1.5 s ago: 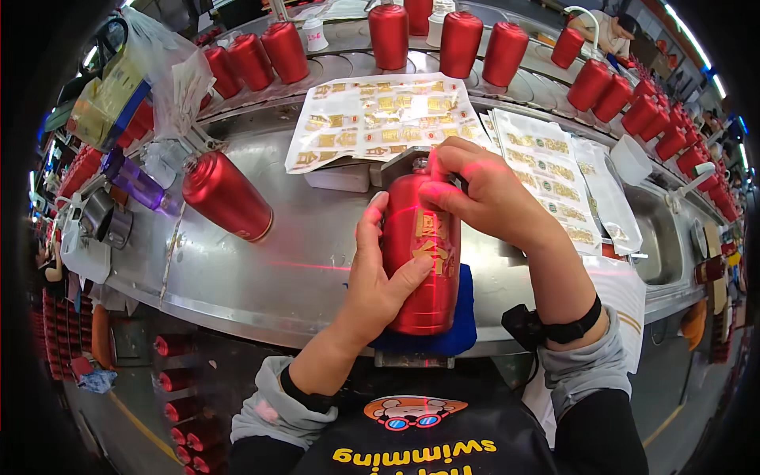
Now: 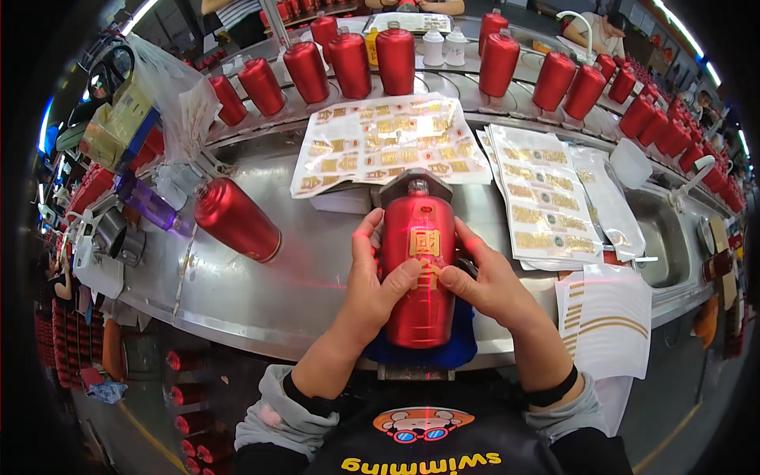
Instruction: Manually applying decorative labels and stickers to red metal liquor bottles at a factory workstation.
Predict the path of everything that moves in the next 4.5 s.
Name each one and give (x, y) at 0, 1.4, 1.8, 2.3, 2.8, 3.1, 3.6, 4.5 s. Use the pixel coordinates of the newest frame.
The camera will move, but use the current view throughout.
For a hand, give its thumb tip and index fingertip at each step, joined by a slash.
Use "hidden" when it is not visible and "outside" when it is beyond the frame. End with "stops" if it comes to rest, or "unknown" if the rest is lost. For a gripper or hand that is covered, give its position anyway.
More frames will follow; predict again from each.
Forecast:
dark green squeegee card: hidden hidden hidden hidden (465, 251) (484, 239) (484, 235) (467, 229)
left hand: (417, 259)/(382, 213) (415, 233)/(391, 192) (425, 244)/(390, 191) (429, 207)/(421, 200) (410, 183)/(409, 182) (404, 194)/(401, 181) (414, 206)/(408, 188) (416, 214)/(407, 189)
right hand: (440, 276)/(452, 217) (437, 242)/(453, 209) (437, 251)/(455, 210) (436, 254)/(455, 212) (435, 254)/(454, 213) (452, 241)/(474, 190) (483, 213)/(480, 201) (462, 203)/(456, 197)

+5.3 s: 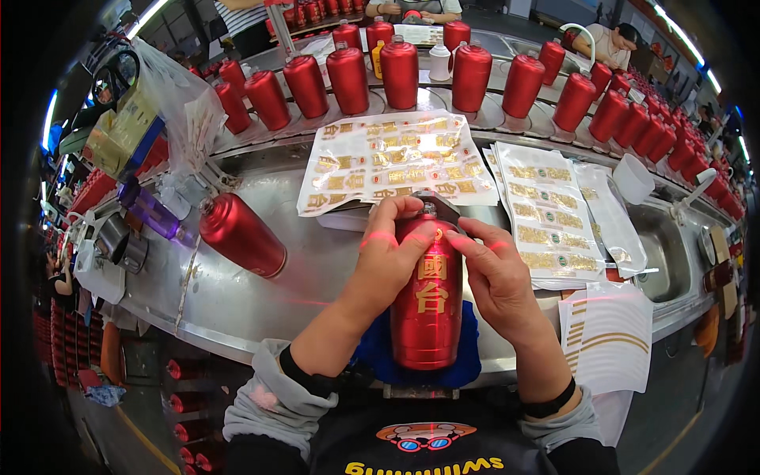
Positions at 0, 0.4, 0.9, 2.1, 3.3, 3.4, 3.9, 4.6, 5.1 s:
red metal liquor bottle: (426, 293) (426, 293) (426, 293) (437, 273) (440, 264) (440, 264) (436, 270) (428, 291) (427, 291)
dark green squeegee card: hidden hidden hidden hidden hidden hidden hidden (486, 295) (491, 247)
left hand: (421, 228)/(414, 204) (419, 230)/(417, 207) (421, 229)/(418, 207) (417, 270)/(398, 230) (416, 257)/(402, 223) (416, 255)/(401, 221) (413, 263)/(401, 230) (398, 279)/(390, 241) (392, 271)/(393, 239)
right hand: (471, 266)/(453, 237) (468, 268)/(449, 237) (468, 272)/(445, 241) (473, 294)/(473, 259) (472, 281)/(474, 248) (472, 282)/(474, 249) (467, 289)/(470, 256) (483, 300)/(485, 272) (482, 223)/(482, 212)

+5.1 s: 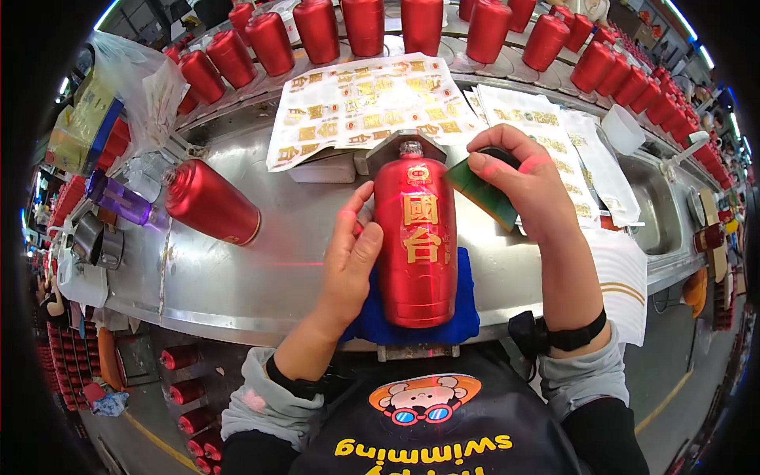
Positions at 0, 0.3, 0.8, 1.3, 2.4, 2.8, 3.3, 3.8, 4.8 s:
gold Chinese character decal: (420, 218) (420, 218) (421, 220) (421, 218) (422, 219) (544, 168) (577, 144) (566, 128) (423, 220)
dark green squeegee card: (483, 188) (471, 181) (485, 172) (466, 176) (564, 156) (596, 151) hidden hidden (463, 171)
left hand: (375, 219)/(373, 185) (386, 180)/(391, 157) (417, 176)/(414, 171) (396, 172)/(401, 164) (407, 182)/(406, 167) (387, 208)/(368, 162) (391, 225)/(363, 174) (378, 206)/(373, 172) (426, 246)/(373, 187)
right hand: (472, 162)/(471, 150) (462, 152)/(456, 147) (480, 161)/(464, 146) (432, 178)/(440, 171) (430, 182)/(431, 164) (563, 143)/(562, 144) (583, 151)/(589, 152) (585, 113)/(586, 111) (430, 177)/(438, 175)

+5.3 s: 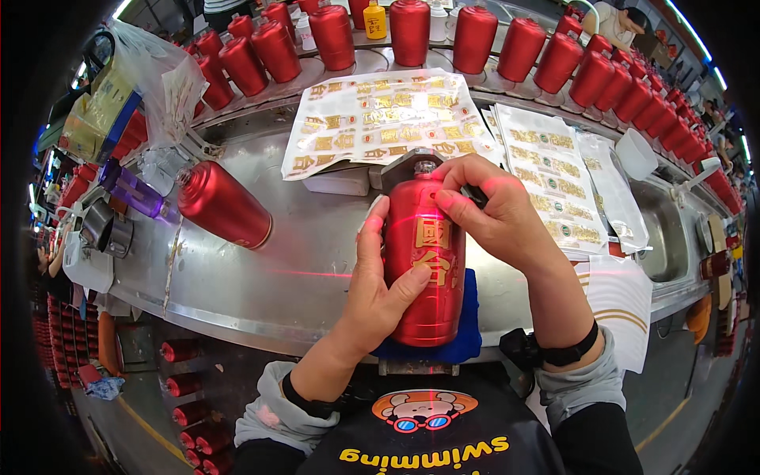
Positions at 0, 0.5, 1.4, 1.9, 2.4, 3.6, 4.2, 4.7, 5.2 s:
dark green squeegee card: (474, 196) (483, 228) (475, 254) (474, 255) hidden hidden hidden (472, 256) (491, 240)
left hand: (426, 267)/(387, 203) (423, 259)/(388, 199) (419, 247)/(386, 195) (421, 207)/(406, 181) (421, 189)/(412, 174) (420, 184)/(412, 170) (418, 212)/(428, 177) (417, 191)/(413, 157) (429, 258)/(435, 208)
right hand: (442, 198)/(447, 193) (457, 230)/(467, 184) (444, 278)/(466, 197) (440, 276)/(466, 199) unknown

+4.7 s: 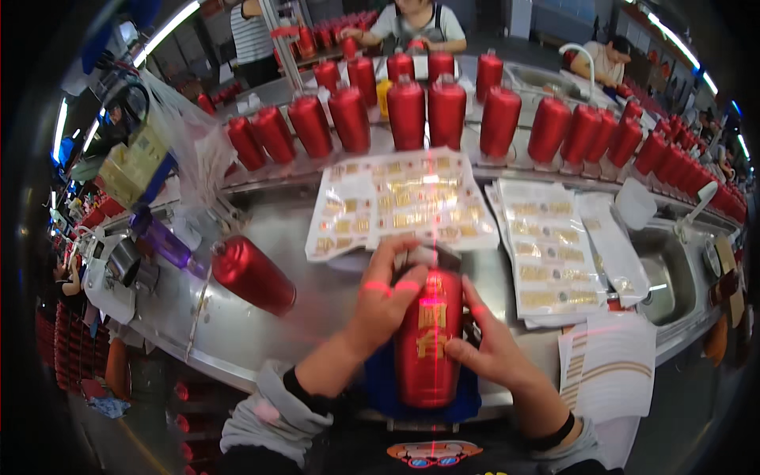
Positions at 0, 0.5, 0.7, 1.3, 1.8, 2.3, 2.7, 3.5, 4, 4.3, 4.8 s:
dark green squeegee card: (470, 329) (489, 312) (478, 310) (485, 307) (470, 384) hidden hidden (596, 317) (524, 360) (524, 359) (544, 373)
gold strip decal with green emblem: (539, 207) (539, 207) (539, 207) (539, 207) (539, 207) (539, 207) (545, 201) (453, 336) (432, 373) (433, 370) (420, 360)
small white printed tag: hidden hidden hidden hidden hidden hidden hidden hidden (490, 370) (488, 372) (514, 366)
left hand: (421, 276)/(418, 244) (429, 334)/(435, 291) (414, 336)/(414, 293) (435, 408)/(444, 366) (436, 399)/(395, 334) (437, 350)/(449, 287) (413, 360)/(418, 312) (416, 355)/(419, 348) (397, 364)/(398, 369) (394, 361)/(391, 366) (385, 362)/(384, 366)
right hand: (447, 348)/(466, 283) (468, 321)/(484, 276) (474, 308)/(479, 292) (475, 306)/(486, 293) (460, 390)/(453, 375) (591, 237)/(582, 230) (562, 195)/(570, 195) (524, 322)/(558, 304) (498, 356)/(503, 361) (499, 356)/(501, 363) (525, 347)/(516, 345)

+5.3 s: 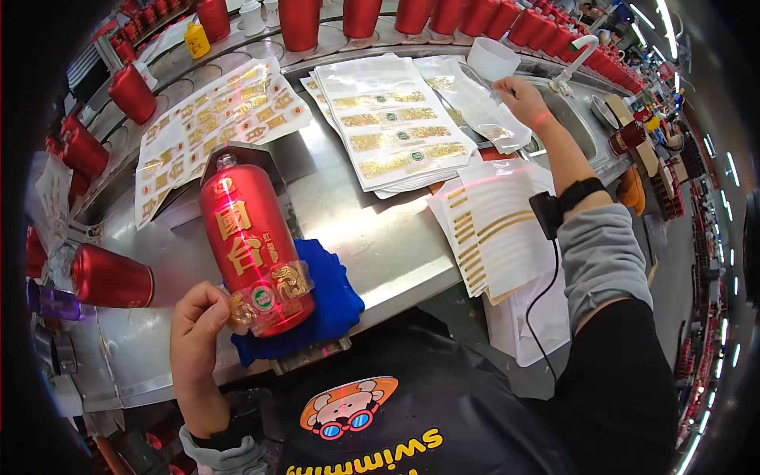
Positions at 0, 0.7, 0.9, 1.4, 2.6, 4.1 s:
dark green squeegee card: (417, 223) (407, 179) (322, 247) (466, 135) hidden (348, 247)
gold strip decal with green emblem: (264, 297) (276, 295) (263, 306) (366, 175) (542, 156) (270, 301)
left hand: (221, 303)/(224, 313) (250, 311)/(244, 315) (235, 294)/(238, 298) (271, 218)/(272, 218) (153, 322)/(159, 324) (250, 292)/(251, 298)
right hand: (496, 92)/(490, 88) (378, 204)/(340, 170) (316, 303)/(256, 244) (431, 155)/(442, 164) (552, 164)/(551, 163) (315, 266)/(330, 254)

